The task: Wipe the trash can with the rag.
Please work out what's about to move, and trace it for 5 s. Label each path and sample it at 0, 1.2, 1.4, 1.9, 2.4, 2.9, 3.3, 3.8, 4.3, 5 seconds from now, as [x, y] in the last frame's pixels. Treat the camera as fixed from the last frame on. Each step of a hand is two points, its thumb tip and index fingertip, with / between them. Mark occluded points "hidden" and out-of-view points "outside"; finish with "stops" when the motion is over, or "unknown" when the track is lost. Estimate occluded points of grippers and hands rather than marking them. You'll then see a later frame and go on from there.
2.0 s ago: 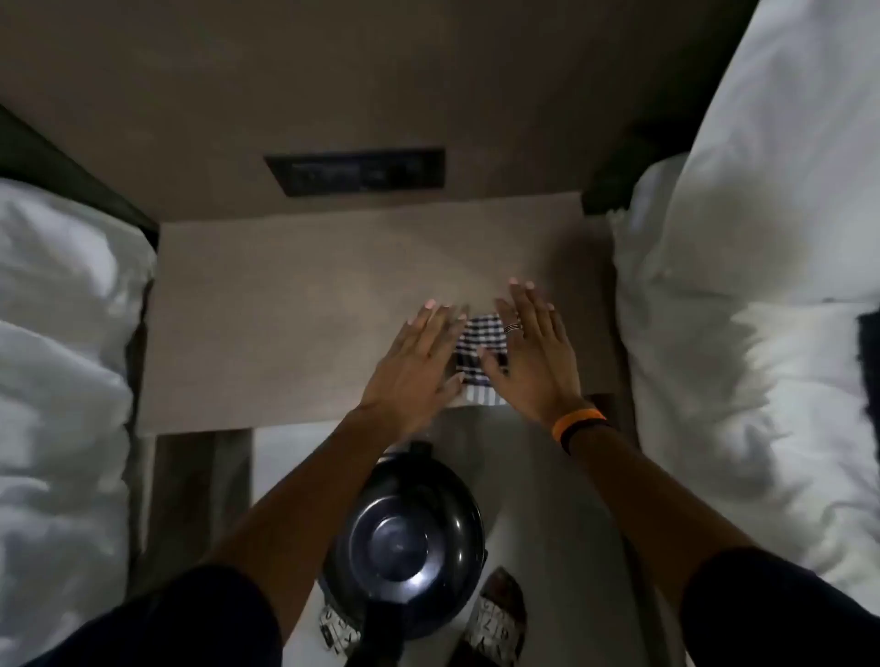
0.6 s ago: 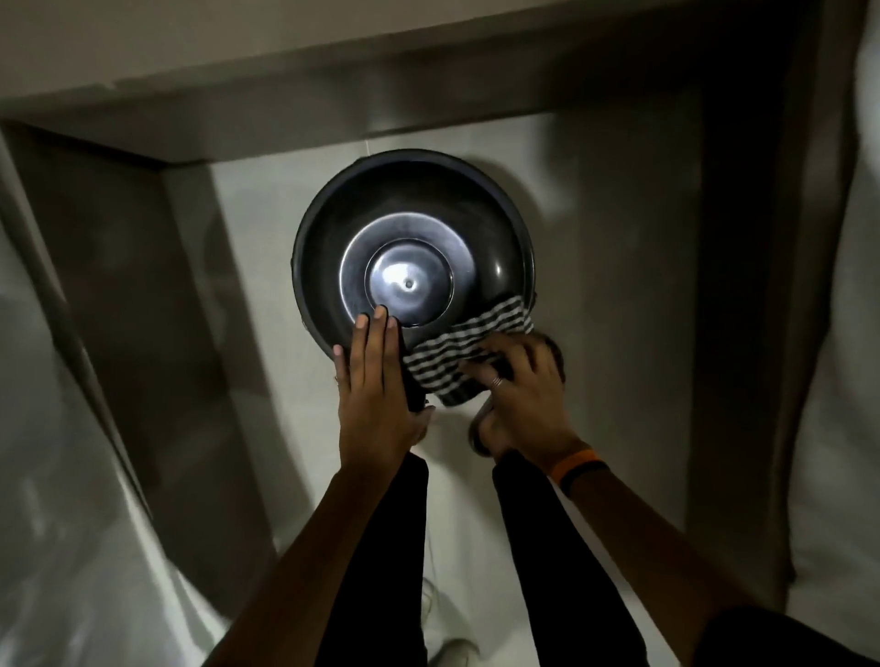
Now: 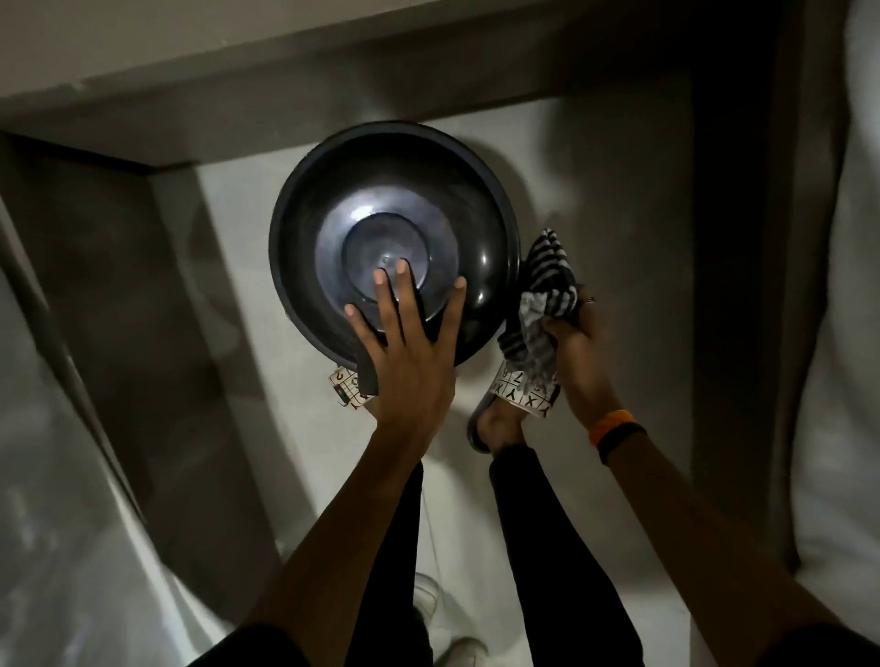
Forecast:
black-and-white checkered rag: [542, 303] [420, 265] [428, 299] [508, 333] [472, 305] [494, 288] [473, 320] [442, 324] [471, 258] [487, 339]
blue-gray pedal trash can with black lid: [395, 250] [438, 331] [438, 330] [423, 352] [404, 319] [384, 279] [381, 302] [380, 315] [369, 284] [378, 331]
left hand: [451, 360]/[447, 273] [348, 334]/[314, 283] [342, 354]/[301, 299] [347, 373]/[286, 303] [341, 355]/[283, 287] [396, 369]/[343, 282] [424, 296]/[350, 273] [316, 242]/[285, 220] [326, 327]/[293, 249] [386, 372]/[325, 285]
right hand: [551, 318]/[545, 298] [368, 310]/[367, 272] [396, 375]/[382, 337] [483, 354]/[490, 333] [453, 334]/[435, 300] [467, 311]/[483, 271] [440, 351]/[457, 309] [412, 318]/[458, 291] [442, 260]/[447, 230] [479, 327]/[488, 308]

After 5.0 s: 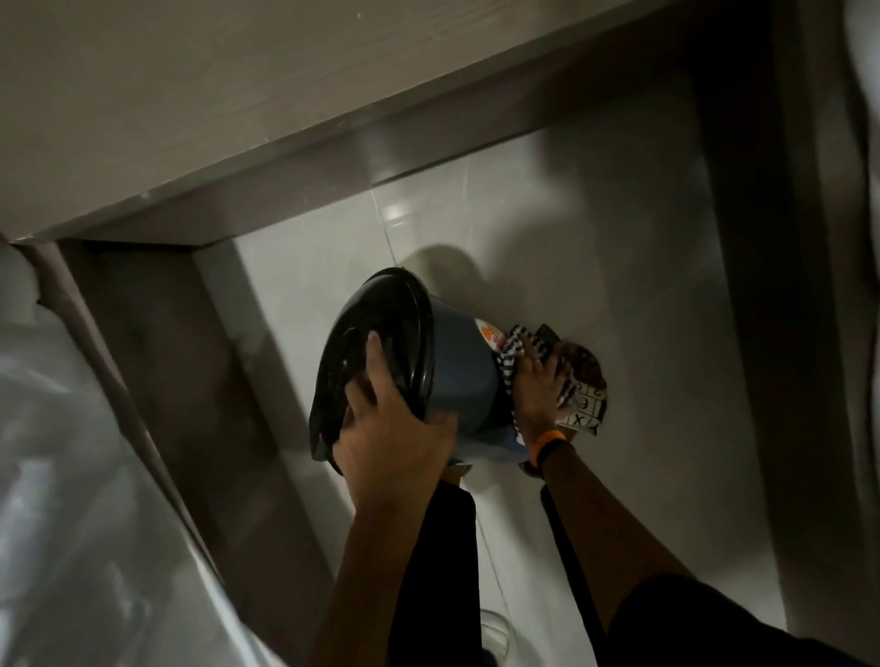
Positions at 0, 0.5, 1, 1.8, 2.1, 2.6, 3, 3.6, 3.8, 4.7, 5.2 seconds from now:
black-and-white checkered rag: [527, 364] [536, 397] [477, 339] [545, 339] [481, 354] [497, 339] [502, 309] [526, 356] [515, 353] [520, 366] [516, 317]
blue-gray pedal trash can with black lid: [426, 374] [437, 390] [453, 333] [452, 382] [454, 368] [479, 395] [488, 324] [479, 365] [490, 396] [463, 380] [422, 306]
left hand: [440, 413]/[373, 338] [468, 360]/[399, 299] [426, 414]/[391, 362] [453, 461]/[401, 416] [462, 440]/[395, 370] [456, 382]/[423, 332] [454, 387]/[415, 332] [481, 427]/[412, 360] [466, 427]/[419, 370] [458, 441]/[453, 380] [472, 380]/[467, 315]
right hand: [518, 354]/[523, 334] [543, 385]/[535, 381] [457, 355]/[448, 313] [537, 341]/[545, 321] [465, 379]/[461, 333] [481, 341]/[480, 316] [473, 339]/[481, 290] [485, 383]/[481, 337] [507, 356]/[502, 335] [484, 396]/[485, 355] [510, 322]/[513, 288]

